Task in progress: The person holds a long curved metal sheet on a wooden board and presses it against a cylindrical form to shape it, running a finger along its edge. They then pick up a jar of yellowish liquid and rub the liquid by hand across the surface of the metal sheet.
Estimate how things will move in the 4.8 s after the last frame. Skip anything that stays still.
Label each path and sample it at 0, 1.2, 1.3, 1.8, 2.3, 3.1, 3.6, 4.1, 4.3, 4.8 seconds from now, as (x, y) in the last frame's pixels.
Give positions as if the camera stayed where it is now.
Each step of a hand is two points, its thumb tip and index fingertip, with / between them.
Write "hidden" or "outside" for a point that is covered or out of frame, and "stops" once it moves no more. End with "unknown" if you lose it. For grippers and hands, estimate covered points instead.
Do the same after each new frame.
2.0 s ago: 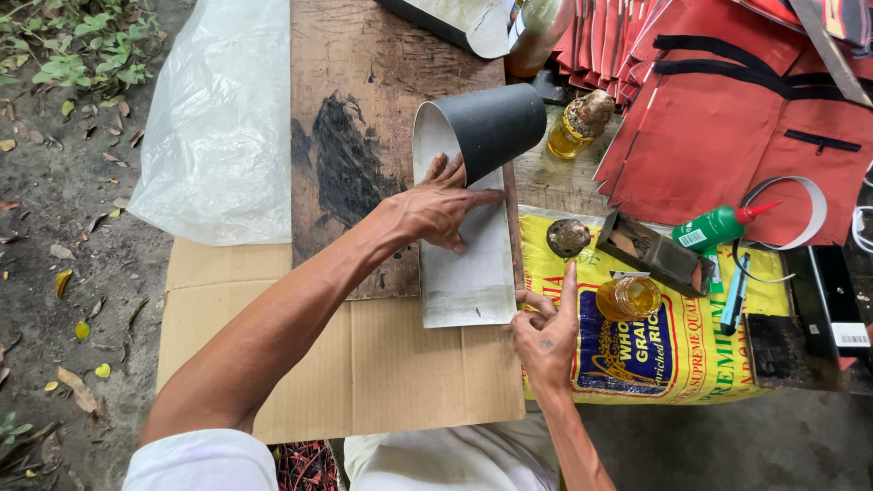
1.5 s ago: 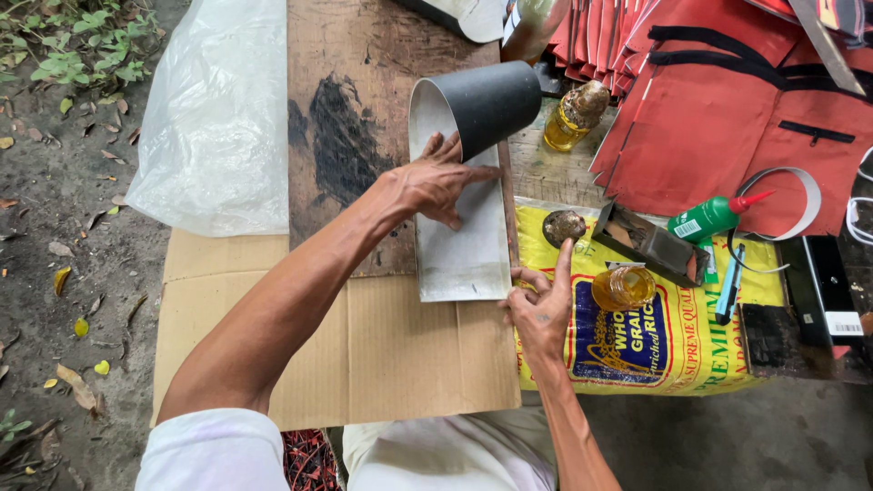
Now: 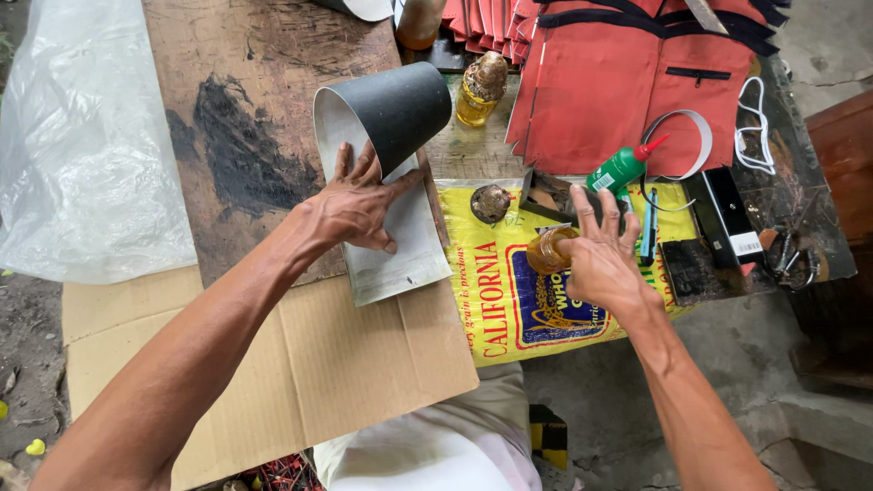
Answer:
left hand: (388, 256)/(420, 169) (400, 252)/(424, 176) (401, 236)/(427, 175) (390, 213)/(437, 171) (391, 214)/(443, 172) (388, 215)/(437, 174) (388, 214)/(437, 172) (387, 214)/(438, 173) (385, 214)/(436, 174) (377, 214)/(432, 170)
right hand: (583, 278)/(561, 258) (442, 311)/(450, 245) (445, 308)/(456, 241) (437, 299)/(461, 229) (437, 315)/(444, 244) (403, 344)/(385, 262) (447, 325)/(439, 246) (440, 319)/(437, 240) (400, 330)/(385, 258) (463, 258)/(495, 210)

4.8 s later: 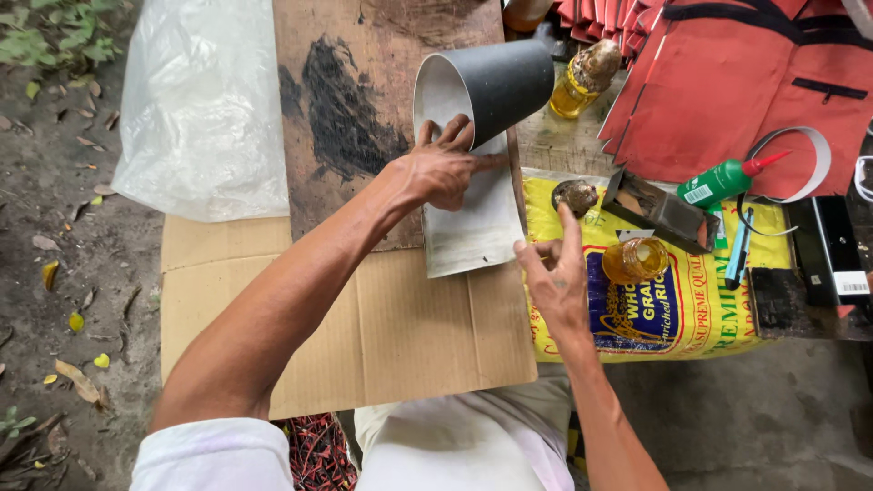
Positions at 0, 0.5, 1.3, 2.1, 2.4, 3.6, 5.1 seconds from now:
long curled sheet, pale grey with a dark back: (462, 134) (456, 146) (447, 157) (452, 143) (448, 144) (448, 142) (466, 150)
left hand: (445, 195)/(507, 158) (469, 199)/(509, 133) (447, 246)/(496, 176) (459, 222)/(494, 157) (452, 219)/(495, 154) (457, 222)/(494, 154) (466, 222)/(510, 157)
right hand: (527, 252)/(567, 208) (505, 307)/(553, 256) (635, 299)/(625, 274) (841, 311)/(845, 255) (654, 330)/(666, 261) (697, 295)/(673, 282) (496, 303)/(520, 209)

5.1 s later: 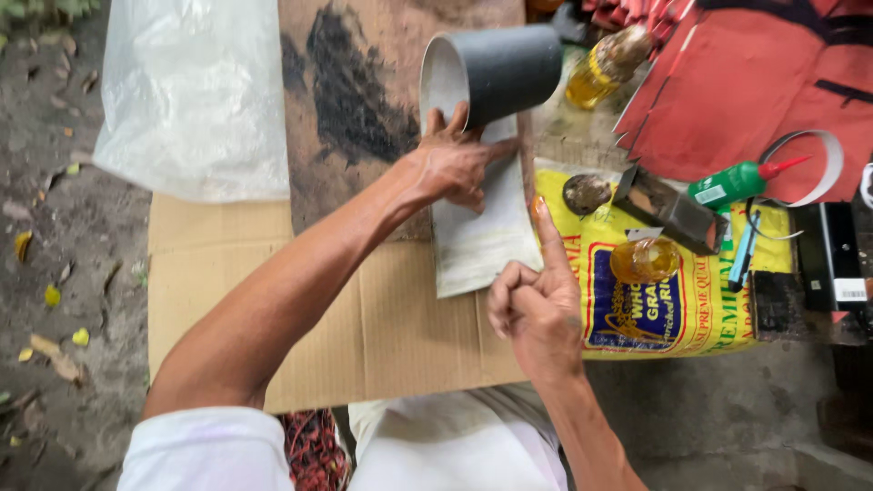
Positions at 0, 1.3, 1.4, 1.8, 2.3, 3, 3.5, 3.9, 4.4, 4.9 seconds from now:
left hand: (470, 211)/(517, 146) (459, 196)/(513, 147) (456, 191)/(512, 146) (459, 191)/(512, 146) (463, 193)/(514, 146) (462, 194)/(514, 145) (460, 191)/(514, 147) stops
right hand: (502, 299)/(531, 203) (481, 293)/(498, 215) (473, 293)/(464, 214) (474, 291)/(481, 207) (492, 285)/(529, 216) (486, 289)/(484, 207) (484, 302)/(457, 225) (535, 305)/(500, 235) (521, 318)/(491, 240) (546, 296)/(522, 225)

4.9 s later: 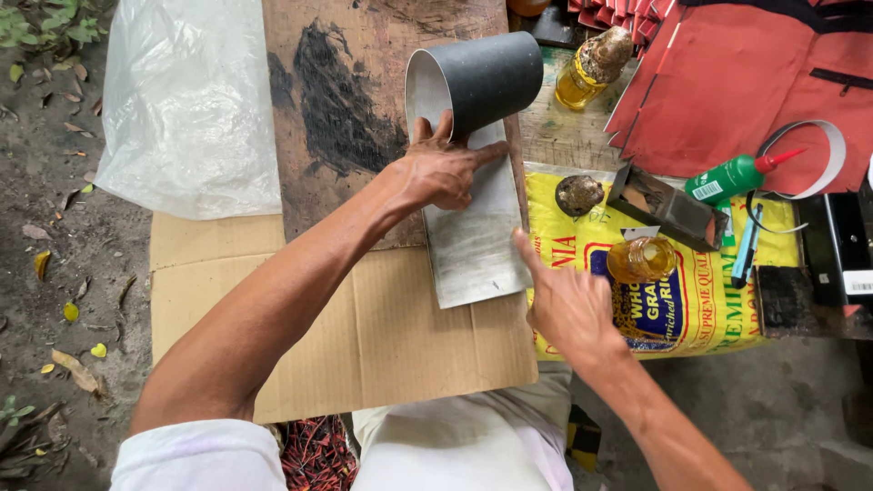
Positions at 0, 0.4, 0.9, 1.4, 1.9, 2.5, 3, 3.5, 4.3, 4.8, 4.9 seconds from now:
long curled sheet, pale grey with a dark back: (462, 140) (464, 141) (461, 140) (454, 140) (459, 137) (470, 145) (512, 164) (494, 170) (430, 133) (422, 162) (418, 163)
left hand: (451, 199)/(504, 150) (453, 197)/(505, 149) (455, 199)/(505, 145) (450, 197)/(502, 145) (452, 197)/(502, 143) (393, 57)/(403, 4) (462, 114)/(455, 4) (440, 41)/outside (245, 136)/(256, 87) (252, 220)/(258, 164) (250, 219)/(253, 162)
right hand: (546, 299)/(519, 228) (490, 311)/(454, 252) (540, 282)/(518, 218) (524, 264)/(493, 213) (540, 288)/(550, 210) (549, 261)/(619, 200) (591, 235)/(649, 142) (596, 237)/(651, 136) (597, 156)/(643, 38) (626, 151)/(704, 60) (612, 177)/(674, 79)

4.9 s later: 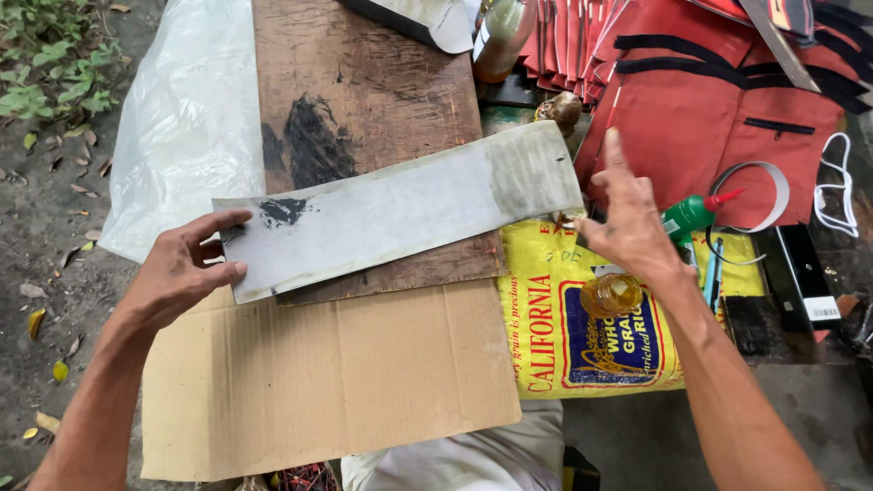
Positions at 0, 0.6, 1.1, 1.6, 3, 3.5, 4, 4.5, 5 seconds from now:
long curled sheet, pale grey with a dark back: (402, 211) (386, 232) (342, 236) (351, 239) (444, 226) (431, 232) stops
open glass jar of yellowish liquid: (611, 295) (611, 295) (611, 295) (611, 295) (611, 295) (611, 295) (611, 294) (548, 281) (581, 293)
round crusty jar lid, white inside: (569, 218) (568, 212) (567, 209) (632, 188) (688, 312) stops
left hand: (243, 270)/(247, 216) (230, 280)/(235, 229) (188, 293)/(193, 241) (197, 294)/(199, 244) (288, 268)/(290, 214) (274, 281)/(277, 219) stops
right hand: (584, 218)/(627, 131) (642, 337)/(620, 298) (582, 221)/(582, 163) (650, 192)/(668, 135) (454, 262)/(453, 208) (631, 340)/(615, 298) (592, 319)/(626, 276) (558, 322)/(558, 277) (569, 316)/(588, 268)

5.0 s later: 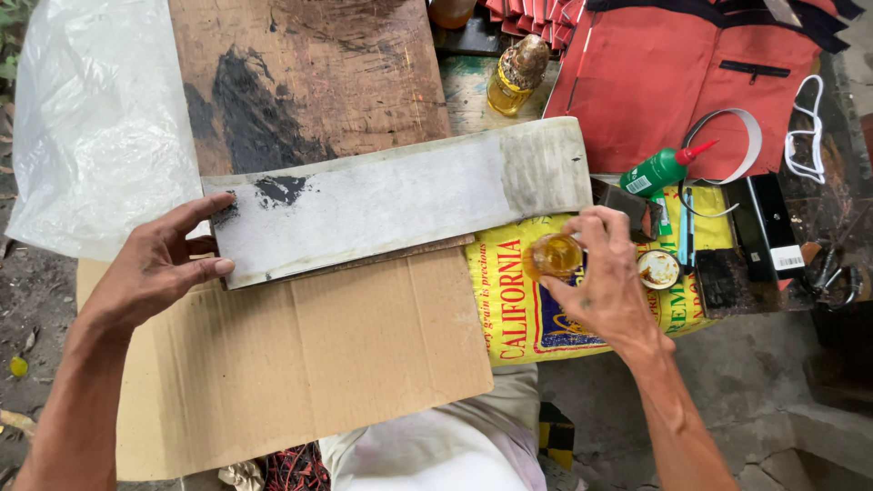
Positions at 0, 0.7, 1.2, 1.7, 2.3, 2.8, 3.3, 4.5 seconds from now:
long curled sheet, pale grey with a dark back: (401, 202) (398, 201) (409, 201) (394, 204) (392, 202) (377, 208) (385, 216) (398, 202)
left hand: (231, 265)/(230, 198) (229, 261)/(227, 195) (233, 262)/(233, 195) (222, 259)/(219, 189) (224, 258)/(219, 190) (195, 275)/(198, 205) (211, 283)/(210, 213) (230, 270)/(228, 200)
right hand: (542, 279)/(560, 230) (576, 298)/(569, 267) (583, 296)/(574, 263) (605, 297)/(593, 251) (628, 299)/(597, 284) (467, 310)/(489, 240) (478, 287)/(508, 217) (488, 277)/(519, 209)

